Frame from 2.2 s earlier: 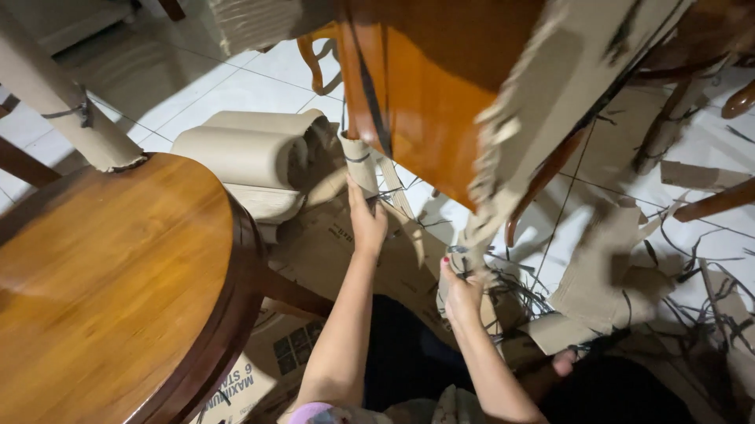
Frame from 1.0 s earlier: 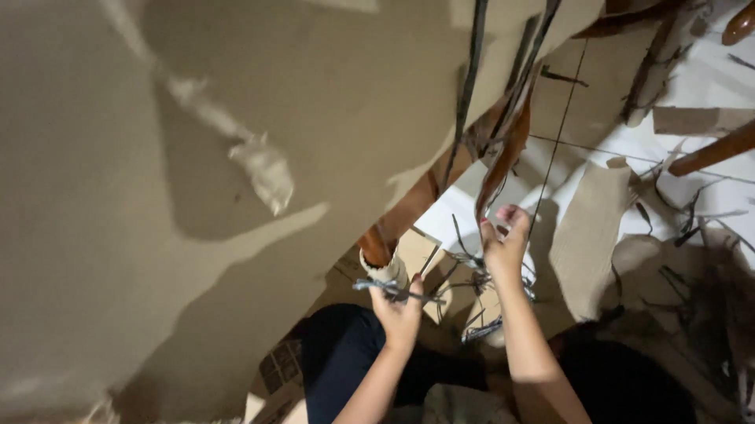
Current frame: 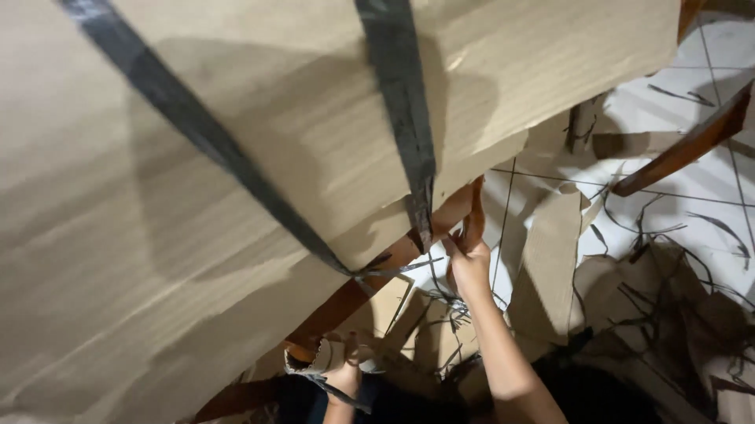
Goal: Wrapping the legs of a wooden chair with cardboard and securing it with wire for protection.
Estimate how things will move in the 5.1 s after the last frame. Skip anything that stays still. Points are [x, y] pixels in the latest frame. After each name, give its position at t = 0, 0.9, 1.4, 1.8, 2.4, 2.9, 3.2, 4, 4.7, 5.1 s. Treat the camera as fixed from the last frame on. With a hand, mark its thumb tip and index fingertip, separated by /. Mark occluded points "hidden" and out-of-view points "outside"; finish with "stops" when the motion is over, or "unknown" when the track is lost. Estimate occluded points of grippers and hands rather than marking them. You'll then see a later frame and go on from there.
wooden chair covered in cardboard: [342, 177] [361, 166] [330, 159] [308, 204] [316, 206] [310, 187] stops
left hand: [351, 334]/[341, 334] [314, 285]/[300, 285] [308, 270]/[291, 261] [294, 278]/[283, 278] [309, 289]/[272, 292] [437, 405]/[440, 398] [438, 401]/[440, 394] [435, 385]/[437, 385] [450, 406]/[451, 402] [457, 398]/[461, 396]
right hand: [444, 238]/[450, 244] [455, 268]/[462, 266] [440, 269]/[445, 261] [424, 287]/[431, 283] [426, 283]/[434, 269] [464, 332]/[465, 322] [448, 323]/[450, 318] [491, 316]/[490, 312] [508, 326]/[519, 320] [494, 326]/[517, 307]

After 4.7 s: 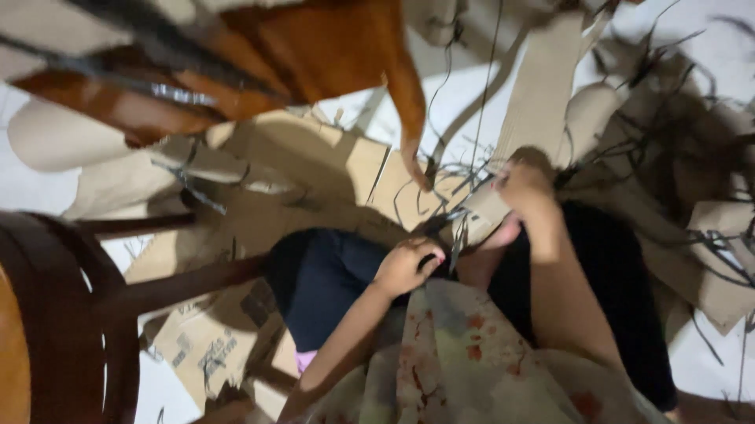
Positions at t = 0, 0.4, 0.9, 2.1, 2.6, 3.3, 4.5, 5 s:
corrugated cardboard strip: [543, 94] [543, 94] [527, 140] [406, 132] [411, 134] [410, 140] stops
black tie string: hidden hidden hidden hidden hidden [467, 144] [431, 107] [404, 121]
left hand: [440, 260]/[441, 256] [447, 252]/[451, 249] [465, 201]/[461, 165] [373, 120]/[355, 113] [390, 129]/[365, 102] [383, 97]/[403, 97] [393, 102]/[384, 71] [389, 110]/[381, 110]
right hand: [497, 179]/[508, 172] [483, 180]/[507, 157] [461, 228]/[477, 227] [409, 142]/[458, 114] [414, 151]/[434, 121] [446, 159]/[454, 120] [438, 82]/[414, 98] [399, 122]/[410, 104]

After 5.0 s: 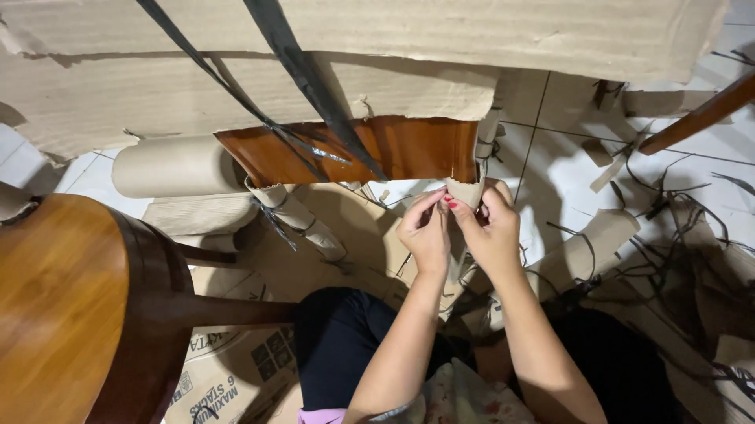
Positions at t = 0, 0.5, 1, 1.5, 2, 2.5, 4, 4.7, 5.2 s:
corrugated cardboard strip: [462, 218] [461, 236] [468, 244] [462, 234] stops
black tie string: [460, 203] [478, 206] [489, 211] [479, 205] [472, 202] [461, 203] [447, 211] [456, 211] [448, 201]
left hand: [450, 193]/[443, 191] [479, 203]/[475, 206] [479, 203]/[488, 205] [476, 212]/[480, 213] [469, 196]/[468, 186] [462, 212]/[450, 183] [401, 209]/[411, 210] [414, 195]/[421, 191] [419, 191]/[416, 191]
right hand: [456, 203]/[466, 191] [477, 208]/[475, 194] [485, 235]/[476, 232] [494, 217]/[481, 204] [487, 209]/[474, 209] [478, 208]/[469, 209] [459, 210]/[469, 212] [471, 260]/[472, 240] [469, 224]/[462, 232]

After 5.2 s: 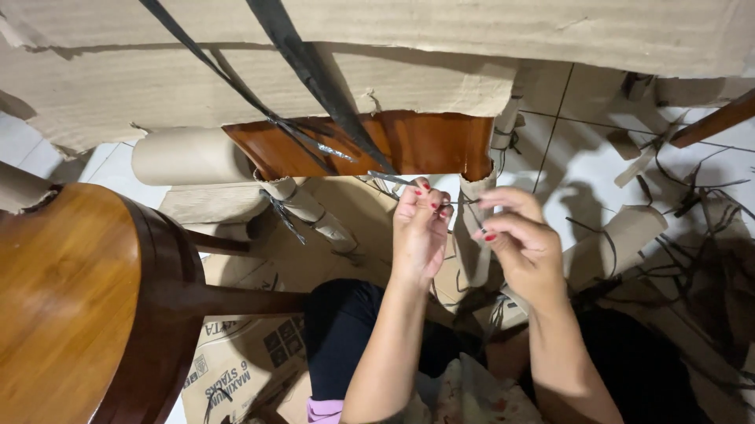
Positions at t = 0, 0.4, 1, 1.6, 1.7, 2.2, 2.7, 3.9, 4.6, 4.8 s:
black tie string: [460, 203] [469, 203] [474, 212] [470, 206] [472, 206] [470, 201] [472, 199] [476, 191] [473, 198] [468, 201]
left hand: [430, 190]/[427, 190] [421, 195]/[410, 189] [444, 214]/[444, 203] [457, 206]/[439, 195] [481, 219]/[461, 206] [433, 186]/[447, 208] [424, 201]/[444, 216] [478, 203]/[482, 201] [472, 196]/[474, 198] [469, 200]/[469, 200]
right hand: [481, 228]/[474, 236] [506, 202]/[498, 215] [513, 193]/[499, 203] [514, 212]/[499, 224] [513, 212]/[500, 223] [514, 208]/[502, 218] [528, 191]/[521, 194] [483, 201]/[485, 189] [475, 203]/[474, 209] [470, 205]/[469, 207]

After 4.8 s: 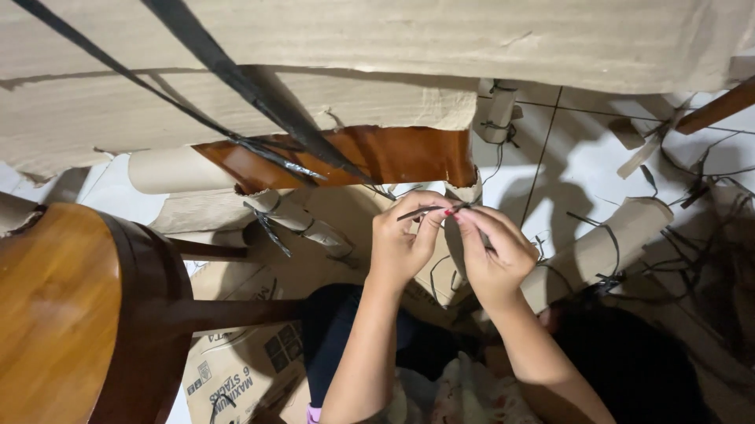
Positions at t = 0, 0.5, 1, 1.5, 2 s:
left hand: [456, 206]/[456, 206] [459, 232]/[463, 215] [459, 215]/[445, 192] [431, 206]/[433, 213] [410, 196]/[407, 208]
right hand: [458, 211]/[457, 213] [465, 218]/[472, 211] [474, 214]/[474, 204] [476, 212]/[470, 215] [504, 207]/[495, 205]

